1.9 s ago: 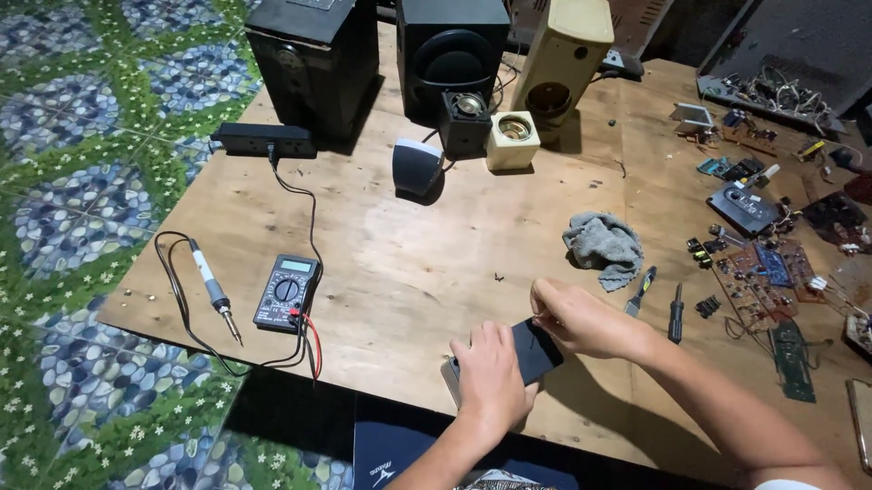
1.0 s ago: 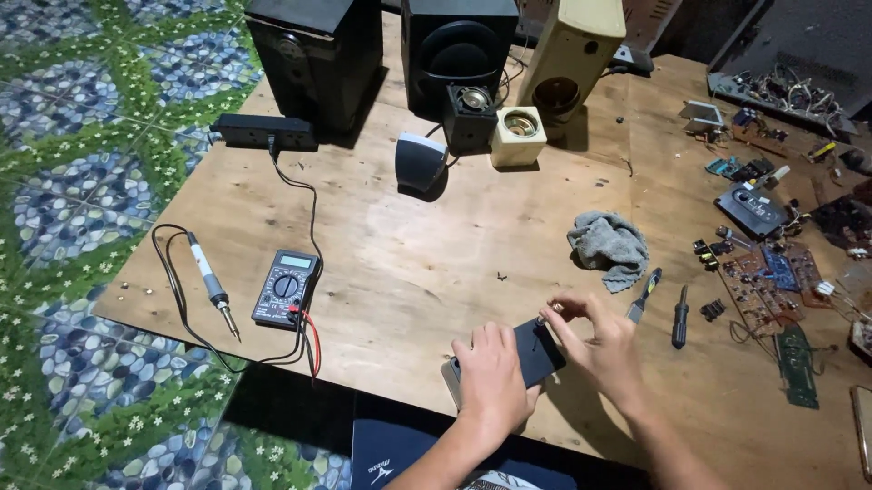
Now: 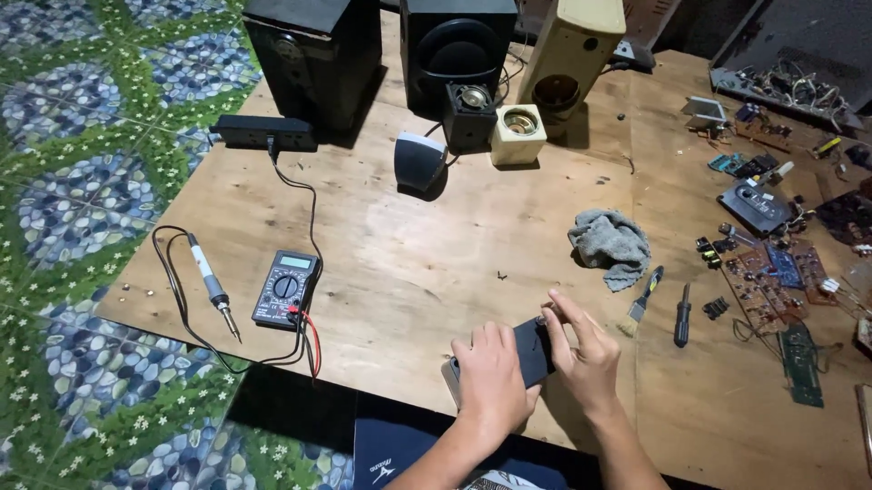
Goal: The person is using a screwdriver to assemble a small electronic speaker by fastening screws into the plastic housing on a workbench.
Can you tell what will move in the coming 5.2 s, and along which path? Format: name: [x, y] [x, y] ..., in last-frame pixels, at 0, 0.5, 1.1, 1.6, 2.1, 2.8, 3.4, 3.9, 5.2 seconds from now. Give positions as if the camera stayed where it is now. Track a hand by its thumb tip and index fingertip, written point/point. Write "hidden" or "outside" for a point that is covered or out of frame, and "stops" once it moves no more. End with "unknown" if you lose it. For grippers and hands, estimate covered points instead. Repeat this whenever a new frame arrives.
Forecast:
right hand: [550, 315]/[553, 296] [538, 324]/[555, 292] [536, 320]/[552, 292] [535, 321]/[551, 292] [543, 316]/[553, 289] [547, 315]/[554, 285] [550, 318]/[545, 279] [547, 319]/[541, 291] [543, 324]/[550, 322]

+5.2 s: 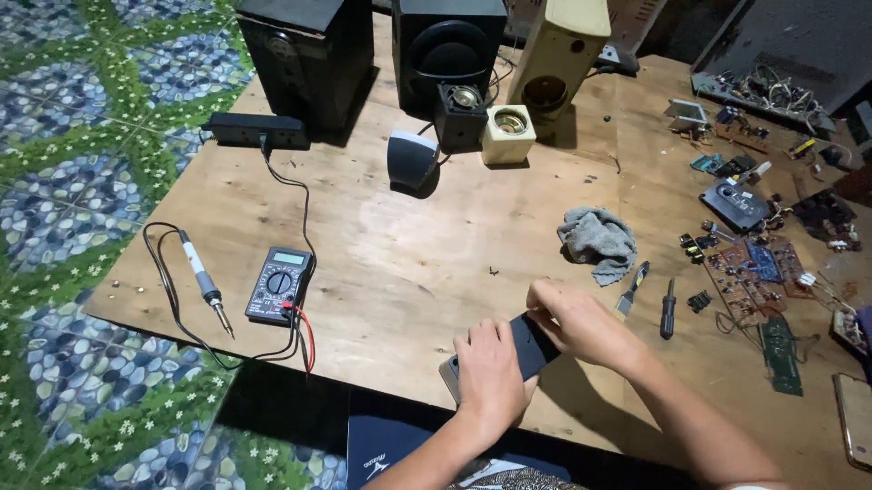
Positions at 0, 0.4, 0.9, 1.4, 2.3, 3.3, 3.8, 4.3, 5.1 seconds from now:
right hand: [535, 316]/[541, 313] [531, 309]/[543, 305] [528, 318]/[535, 295] [526, 306]/[549, 305] [527, 310]/[544, 315] [555, 265]/[544, 287] [550, 265]/[539, 285] [542, 270]/[536, 290] [524, 309]/[544, 298]

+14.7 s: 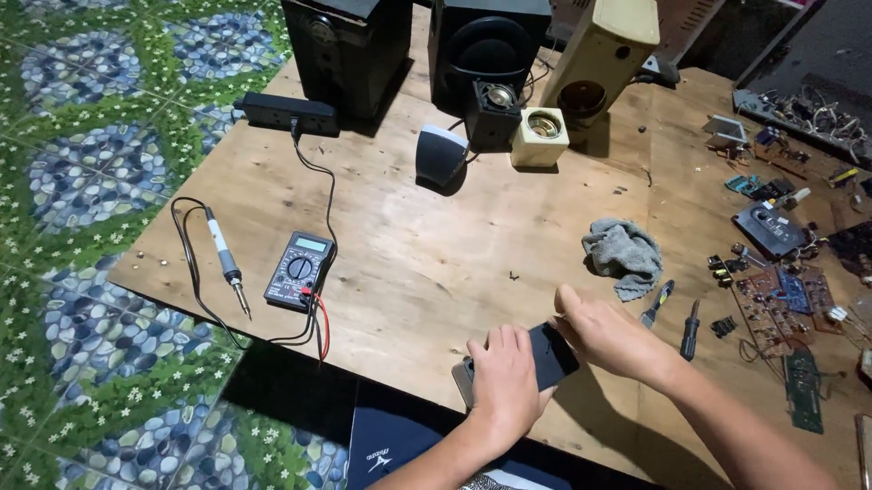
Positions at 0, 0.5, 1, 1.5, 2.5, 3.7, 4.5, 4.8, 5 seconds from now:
right hand: [552, 323]/[573, 320] [552, 325]/[567, 328] [541, 299]/[575, 324] [573, 290]/[569, 324] [574, 285]/[579, 322] [571, 293]/[583, 326] [563, 285]/[574, 319] stops

